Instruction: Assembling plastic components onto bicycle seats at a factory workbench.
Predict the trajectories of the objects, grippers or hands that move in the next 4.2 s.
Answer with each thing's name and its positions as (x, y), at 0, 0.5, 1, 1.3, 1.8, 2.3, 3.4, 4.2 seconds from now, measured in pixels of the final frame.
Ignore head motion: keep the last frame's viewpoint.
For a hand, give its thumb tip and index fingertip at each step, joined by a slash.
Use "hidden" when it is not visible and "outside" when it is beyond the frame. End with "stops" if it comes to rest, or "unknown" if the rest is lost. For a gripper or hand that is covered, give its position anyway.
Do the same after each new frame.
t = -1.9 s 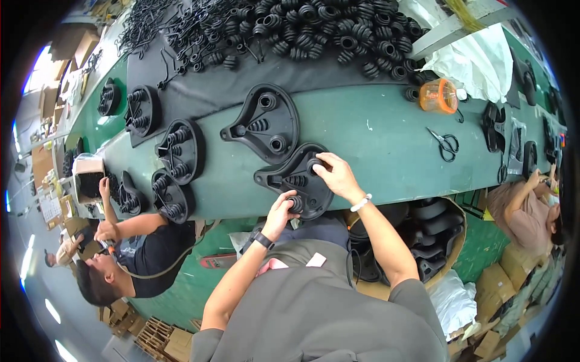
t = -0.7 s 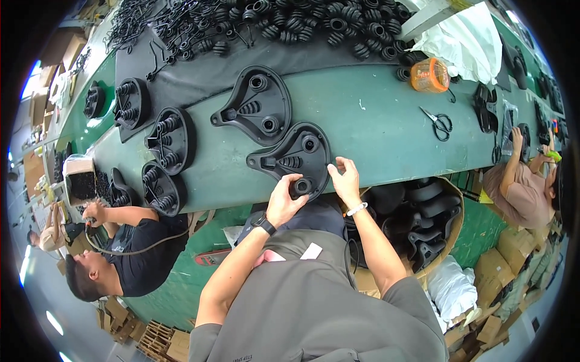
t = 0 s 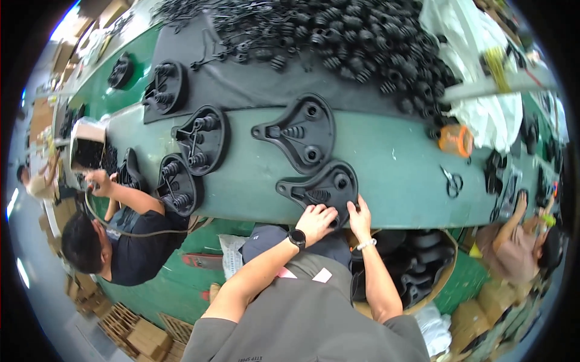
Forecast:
black bicycle saddle: (322, 190) (318, 196) (310, 198) stops
bent metal saddle rail: hidden hidden hidden (247, 46) (300, 165) (291, 130) (296, 137) (307, 133)
black ribbed plastic spring: (342, 181) (330, 178) (327, 178) (327, 178) hidden hidden hidden hidden
left hand: (331, 229)/(335, 212) (297, 212)/(295, 188) (284, 205)/(280, 192) (240, 160)/(243, 150) (309, 222)/(305, 204) (272, 149)/(271, 123) (320, 119)/(305, 110) (279, 159)/(279, 120)
right hand: (349, 202)/(356, 193) (322, 88)/(330, 83) (281, 17)/(281, 5) (261, 49)/(266, 38) (298, 183)/(307, 170) (300, 146)/(294, 128) (302, 161)/(319, 152) (312, 156)/(344, 127)

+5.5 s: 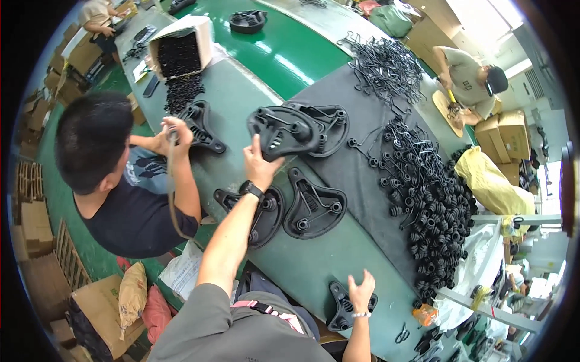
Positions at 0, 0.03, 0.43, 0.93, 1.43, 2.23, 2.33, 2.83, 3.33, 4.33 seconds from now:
black bicycle saddle: (344, 306) (344, 306) (351, 304) (335, 290) (343, 290) (338, 293) (339, 294) (335, 292) (342, 289) (336, 295)
black bicycle saddle: (285, 131) (282, 130) (260, 133) (204, 144) stops
bent metal saddle rail: (285, 122) (282, 121) (258, 130) (260, 133) (260, 133) (260, 133) (260, 133) hidden hidden hidden
bent metal saddle rail: (367, 147) (367, 147) (367, 147) (367, 147) (368, 146) (378, 300) (374, 300) (367, 306) (337, 290) (335, 295)
black ribbed plastic spring: hidden hidden (367, 305) (364, 297) (361, 288) (353, 285) (354, 284) (350, 281) (353, 287) hidden
black ribbed plastic spring: (343, 323) (343, 323) (343, 323) (343, 323) (335, 312) (332, 309) (333, 308) (331, 306) hidden hidden
left hand: (281, 161)/(255, 134) (278, 158)/(252, 133) (257, 157)/(240, 133) (295, 206)/(291, 194) (312, 282)/(328, 271) (304, 284)/(319, 271) (306, 284)/(320, 270) (303, 282)/(317, 268) (304, 285)/(319, 271) (356, 291)/(356, 268)
right hand: (348, 278)/(364, 270) (344, 285)/(362, 277) (331, 303)/(344, 285) (332, 264)/(341, 256) (368, 164)/(372, 149) (379, 308)/(376, 308) (371, 309)/(375, 310) (359, 305)/(370, 295) (322, 294)/(330, 281) (329, 304)/(342, 299)

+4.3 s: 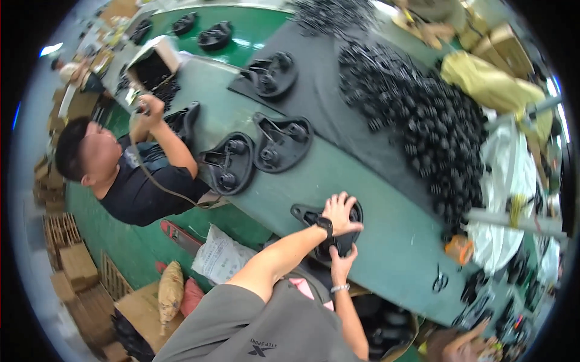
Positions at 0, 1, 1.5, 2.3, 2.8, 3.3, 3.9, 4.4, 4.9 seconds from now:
black bicycle saddle: (333, 231) (245, 93) (229, 106) stops
black bicycle saddle: hidden hidden hidden hidden hidden (351, 303) (312, 206) (319, 218) (312, 210)
black bicycle saddle: hidden hidden hidden hidden hidden hidden hidden (372, 279) (376, 236)
bent metal saddle rail: (332, 230) (237, 85) (224, 102) hidden hidden hidden hidden (224, 102) (224, 102)
left hand: (359, 225)/(352, 197) (244, 125)/(223, 101) (228, 130)/(211, 111) (293, 286)/(296, 281) (302, 283)/(307, 277) (332, 302)/(334, 293) (293, 218)/(282, 222) (321, 204)/(322, 188) (311, 201)/(310, 188)
right hand: (332, 244)/(352, 241) (287, 144)/(304, 127) (316, 229)/(326, 227) (331, 304)/(328, 306) (335, 295)/(335, 298) (313, 315)/(327, 319) (316, 332)/(323, 332) (381, 273)/(381, 266) (413, 175)/(427, 161)

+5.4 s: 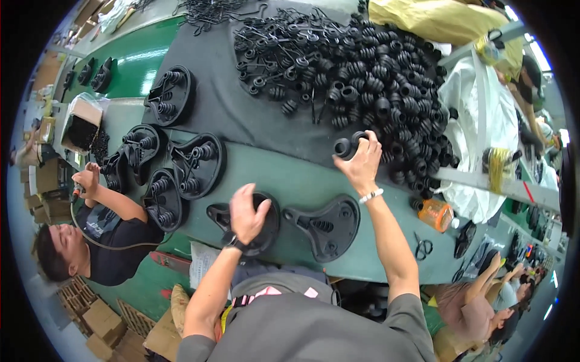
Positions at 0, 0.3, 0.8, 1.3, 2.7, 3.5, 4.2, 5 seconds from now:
black bicycle saddle: (246, 223) (246, 223) (246, 223) (246, 223) (246, 223) (252, 216) (252, 222) (255, 230)
black ribbed plastic spring: (343, 148) (314, 213) (330, 244) hidden (333, 248) stops
black ribbed plastic spring: (360, 139) (339, 214) (346, 213) (344, 209) (349, 214) stops
black ribbed plastic spring: hidden hidden hidden hidden (245, 242) (250, 244) (254, 247) (256, 251)
black ribbed plastic spring: hidden hidden hidden hidden (272, 223) (274, 205) (266, 211) (261, 217)
left hand: (265, 203)/(251, 185) (311, 203)/(314, 201) (328, 253)/(330, 245) (328, 258)/(333, 248) (232, 235)/(247, 234) (268, 252)/(268, 233) (242, 221)/(233, 205) (239, 220)/(235, 208)
right hand: (340, 156)/(358, 141) (318, 224)/(339, 212) (337, 220)/(346, 207) (336, 219)/(347, 203) (272, 225)/(274, 211) (272, 210)/(282, 191) (289, 95)/(303, 84) (269, 44)/(271, 44)

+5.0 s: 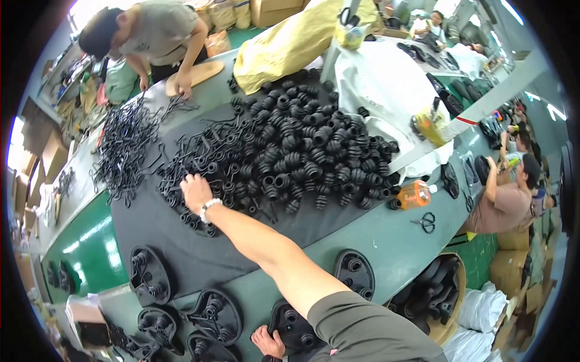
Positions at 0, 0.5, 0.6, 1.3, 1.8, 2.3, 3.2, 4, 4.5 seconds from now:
bent metal saddle rail: (192, 181) (287, 274) (289, 272) (285, 330) (278, 338) (287, 332) stops
black ribbed plastic spring: (290, 316) (282, 312) (284, 310) (287, 311) (285, 316) (282, 311) (279, 317) (278, 319) (277, 314)
left hand: (277, 331)/(266, 326) (267, 332)/(258, 328) (269, 330)/(260, 325) (275, 344)/(262, 331) (276, 343)/(257, 329) (290, 310)/(276, 306) (287, 319)/(270, 312) (287, 320)/(269, 317) (285, 312)/(268, 315)
right hand: (185, 190)/(186, 187) (287, 266)/(287, 264) (288, 264)/(286, 255) (288, 338)/(277, 334) (288, 351)/(276, 336) (300, 345)/(308, 322) (299, 349)/(308, 329) stops

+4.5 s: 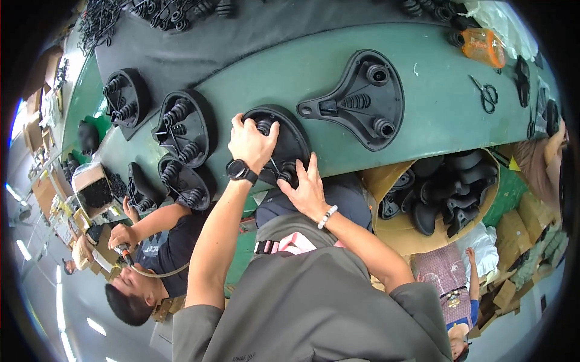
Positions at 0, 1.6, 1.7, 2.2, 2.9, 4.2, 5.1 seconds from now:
black bicycle saddle: (276, 147) (274, 151) (259, 148) (157, 148) (128, 158) (141, 157) (149, 147)
black saddle with springs and rail: (185, 127) (185, 127) (185, 127) (185, 127) (185, 127) (221, 106) (178, 124)
bent metal saddle rail: (273, 161) (272, 157) (255, 151) (154, 153) (125, 167) (137, 161) (144, 146)
black ribbed plastic spring: (287, 172) (311, 160) (303, 158) (197, 157) (152, 169) (157, 167) hidden
black ribbed plastic spring: (265, 127) (276, 117) (266, 103) (166, 107) (125, 138) (139, 136) hidden
left hand: (275, 126)/(253, 126) (275, 174)/(256, 145) (264, 174)/(233, 151) (174, 160)/(165, 148) (136, 175)/(140, 162) (144, 167)/(146, 162) (148, 164)/(153, 162)
right hand: (279, 183)/(300, 161) (311, 160)/(328, 128) (309, 158)/(330, 124) (198, 163)/(214, 129) (172, 150)/(172, 128) (240, 96)/(249, 82) (217, 118)/(225, 98)

